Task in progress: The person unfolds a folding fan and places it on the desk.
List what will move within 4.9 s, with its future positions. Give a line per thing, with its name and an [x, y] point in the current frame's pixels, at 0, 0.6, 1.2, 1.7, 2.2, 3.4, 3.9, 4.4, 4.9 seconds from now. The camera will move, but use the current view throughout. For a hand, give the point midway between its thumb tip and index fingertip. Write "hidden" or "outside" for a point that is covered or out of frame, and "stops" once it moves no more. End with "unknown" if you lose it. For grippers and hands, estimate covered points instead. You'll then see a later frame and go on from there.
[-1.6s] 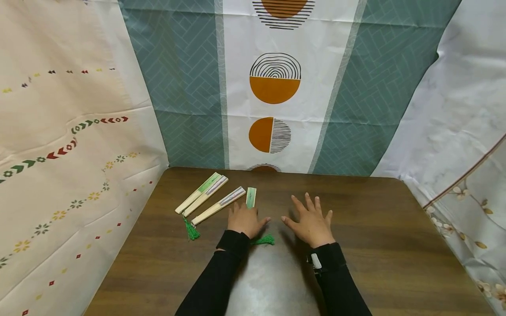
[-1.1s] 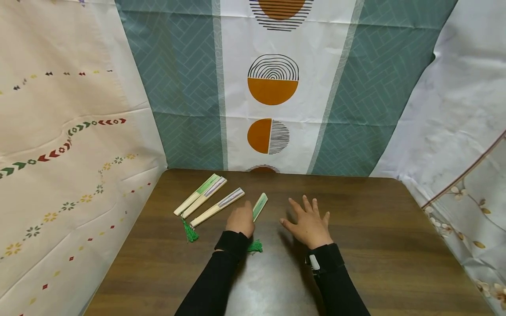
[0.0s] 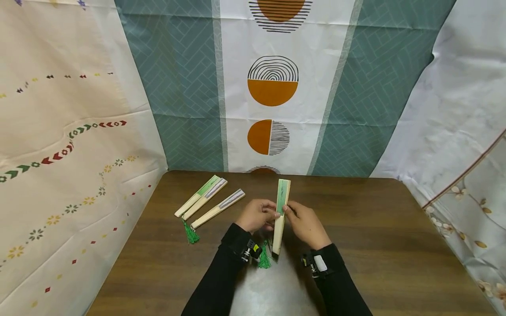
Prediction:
green folding fan with tassel: [280, 217] [284, 214] [285, 211] [285, 208] [285, 207] [286, 196] [286, 191] [287, 185] [287, 181]
left hand: [278, 213] [281, 209] [280, 207] [280, 206] [278, 205] [269, 198] [265, 194] [261, 192] [258, 190]
right hand: [280, 209] [283, 210] [285, 208] [287, 206] [289, 205] [299, 200] [304, 197] [308, 194] [311, 193]

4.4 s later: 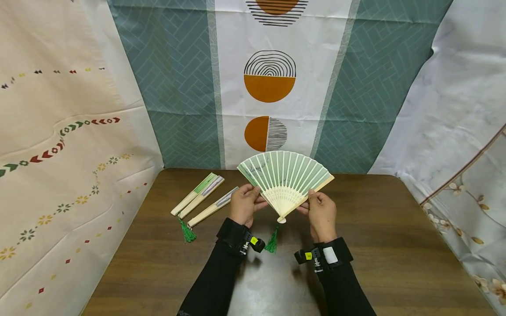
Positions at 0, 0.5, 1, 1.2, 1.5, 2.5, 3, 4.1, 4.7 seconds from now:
green folding fan with tassel: [284, 183] [284, 179] [285, 175] [285, 171] [286, 169] [336, 173] [382, 197] [384, 198] [383, 203]
left hand: [258, 190] [255, 188] [252, 186] [251, 186] [250, 185] [296, 187] [344, 190] [347, 192] [329, 190]
right hand: [306, 192] [308, 191] [312, 190] [314, 190] [316, 189] [365, 199] [412, 223] [413, 227] [382, 211]

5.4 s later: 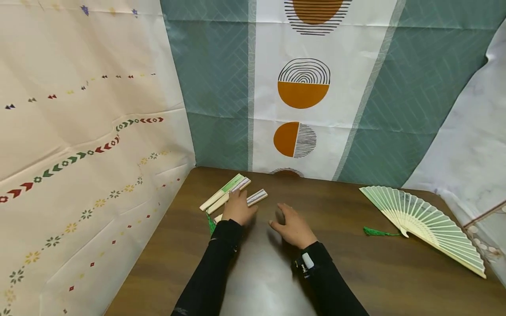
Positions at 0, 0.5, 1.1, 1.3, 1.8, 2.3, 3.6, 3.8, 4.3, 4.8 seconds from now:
white floral folding fan: [246, 203] [243, 209] [251, 208] [264, 205] [293, 208] [294, 209] [298, 201] [299, 199] [300, 197] [303, 192]
left hand: [248, 197] [246, 207] [253, 204] [266, 200] [293, 200] [292, 201] [289, 199] [288, 199] [287, 195] [285, 192]
right hand: [271, 212] [270, 218] [274, 216] [282, 211] [294, 197] [294, 203] [305, 199] [307, 198] [312, 196] [318, 196]

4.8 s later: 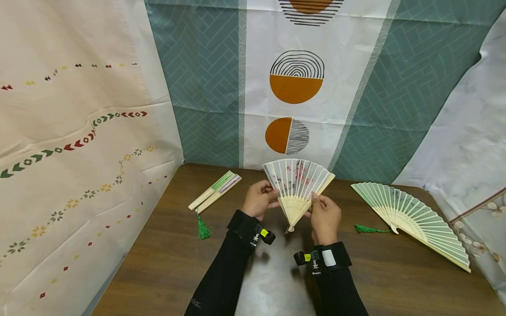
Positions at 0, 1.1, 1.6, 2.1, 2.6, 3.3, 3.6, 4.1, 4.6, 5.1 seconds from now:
white floral folding fan: [296, 192] [300, 185] [301, 182] [301, 178] [300, 173] [299, 169] [300, 166] [302, 167] [315, 178] [346, 218]
left hand: [278, 191] [274, 184] [274, 183] [271, 180] [266, 177] [261, 178] [260, 179] [263, 177] [273, 182] [304, 203]
right hand: [310, 194] [320, 192] [324, 192] [327, 191] [328, 191] [329, 192] [331, 192] [334, 192] [345, 207] [380, 258]

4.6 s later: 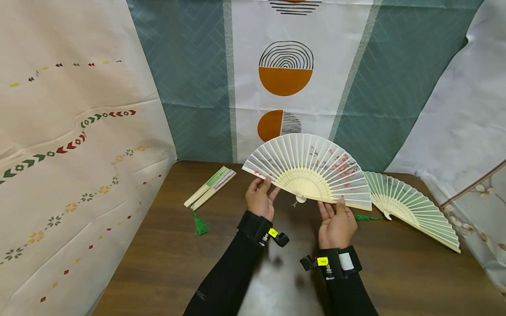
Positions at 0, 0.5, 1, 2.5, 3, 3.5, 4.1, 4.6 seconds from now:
white floral folding fan: [308, 170] [339, 208] [354, 227] [359, 224] stops
left hand: [266, 177] [298, 196] [312, 208] [318, 207] [316, 207] [287, 199] [223, 192] [223, 205]
right hand: [338, 197] [373, 246] [386, 264] [396, 266] [401, 268] unknown

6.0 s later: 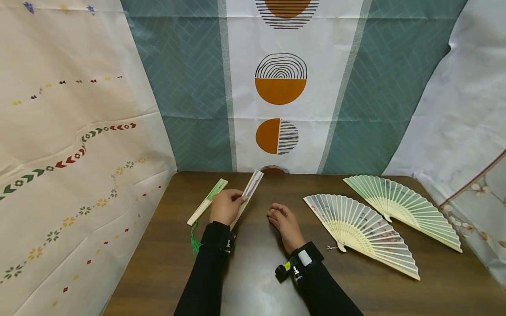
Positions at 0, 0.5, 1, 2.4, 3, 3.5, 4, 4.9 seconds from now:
white floral folding fan: [244, 201] [275, 201] [278, 206] [282, 199] [284, 193] [284, 190] [285, 187] [285, 183]
left hand: [243, 197] [273, 198] [277, 201] [274, 200] [270, 195] [268, 193] [266, 191] [263, 189]
right hand: [269, 208] [285, 191] [278, 197] [287, 197] [294, 196] [297, 194] [301, 192] [304, 191]

